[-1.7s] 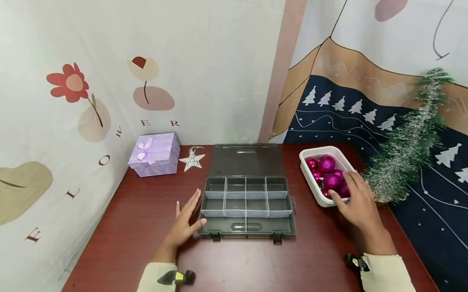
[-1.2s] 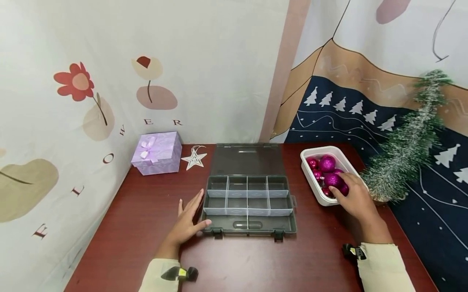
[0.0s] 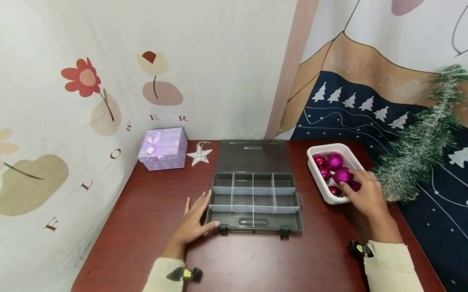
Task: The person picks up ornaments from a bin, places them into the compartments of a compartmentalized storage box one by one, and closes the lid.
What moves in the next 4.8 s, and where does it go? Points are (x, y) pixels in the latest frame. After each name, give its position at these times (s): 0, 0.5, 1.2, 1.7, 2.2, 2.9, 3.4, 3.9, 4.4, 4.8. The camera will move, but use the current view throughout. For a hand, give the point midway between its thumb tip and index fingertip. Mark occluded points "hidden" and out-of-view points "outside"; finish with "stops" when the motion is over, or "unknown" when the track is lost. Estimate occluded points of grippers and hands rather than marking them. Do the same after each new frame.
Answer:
magenta glitter ball ornament: (341, 176) (338, 172) (301, 166) (279, 164) (256, 165) (231, 171) (225, 175) (225, 180) stops
right hand: (341, 178) (334, 172) (298, 167) (274, 165) (251, 164) (226, 170) (218, 174) (216, 179) stops

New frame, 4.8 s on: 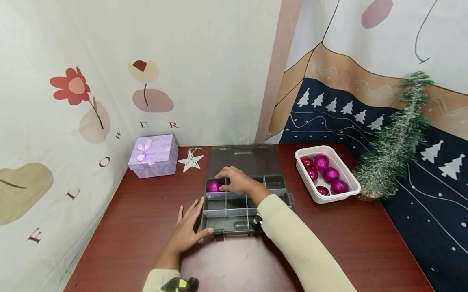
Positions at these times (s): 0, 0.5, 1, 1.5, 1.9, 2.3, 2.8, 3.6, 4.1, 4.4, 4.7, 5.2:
right hand: (211, 184) (230, 172) (257, 165) (290, 162) (305, 162) (313, 160) (315, 161) (315, 162) (317, 161) (319, 160) (319, 154) (319, 150)

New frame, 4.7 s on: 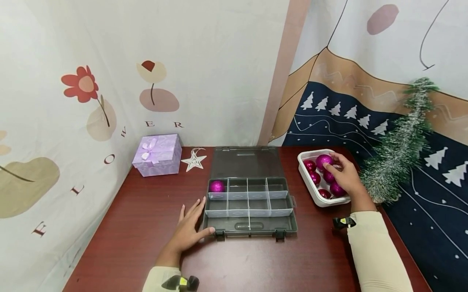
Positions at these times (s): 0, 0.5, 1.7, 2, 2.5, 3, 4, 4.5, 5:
magenta glitter ball ornament: (325, 163) (323, 160) (303, 162) (296, 164) (280, 166) (268, 167) (251, 168) (245, 172) (239, 178)
right hand: (322, 158) (321, 153) (297, 161) (289, 162) (275, 166) (262, 167) (244, 169) (239, 174) (233, 179)

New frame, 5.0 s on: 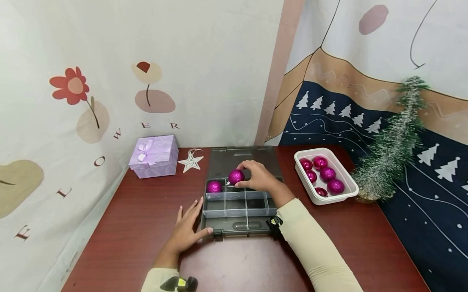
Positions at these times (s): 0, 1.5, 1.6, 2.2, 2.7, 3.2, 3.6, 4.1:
magenta glitter ball ornament: (236, 178) (235, 187) stops
right hand: (230, 179) (229, 186) (230, 186) (245, 176) (258, 174) (280, 171) (299, 172) (318, 175)

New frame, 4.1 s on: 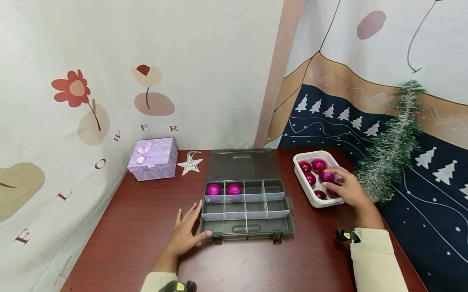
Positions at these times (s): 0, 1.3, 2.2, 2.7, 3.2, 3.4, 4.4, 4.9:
magenta glitter ball ornament: (333, 190) (331, 189) (330, 189) (331, 183) (327, 178) (325, 177) (304, 173) (291, 170)
right hand: (317, 178) (322, 186) (323, 190) (325, 181) (322, 175) (319, 175) (299, 174) (287, 169)

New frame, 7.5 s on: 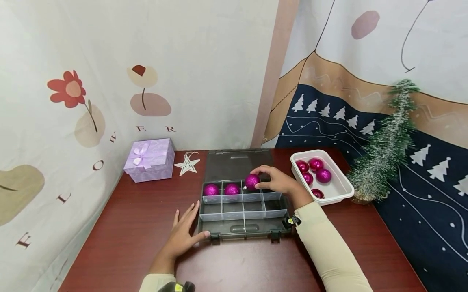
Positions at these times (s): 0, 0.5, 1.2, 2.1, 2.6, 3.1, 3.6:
right hand: (247, 181) (246, 185) (247, 187) (263, 174) (279, 173) (299, 172) (310, 172)

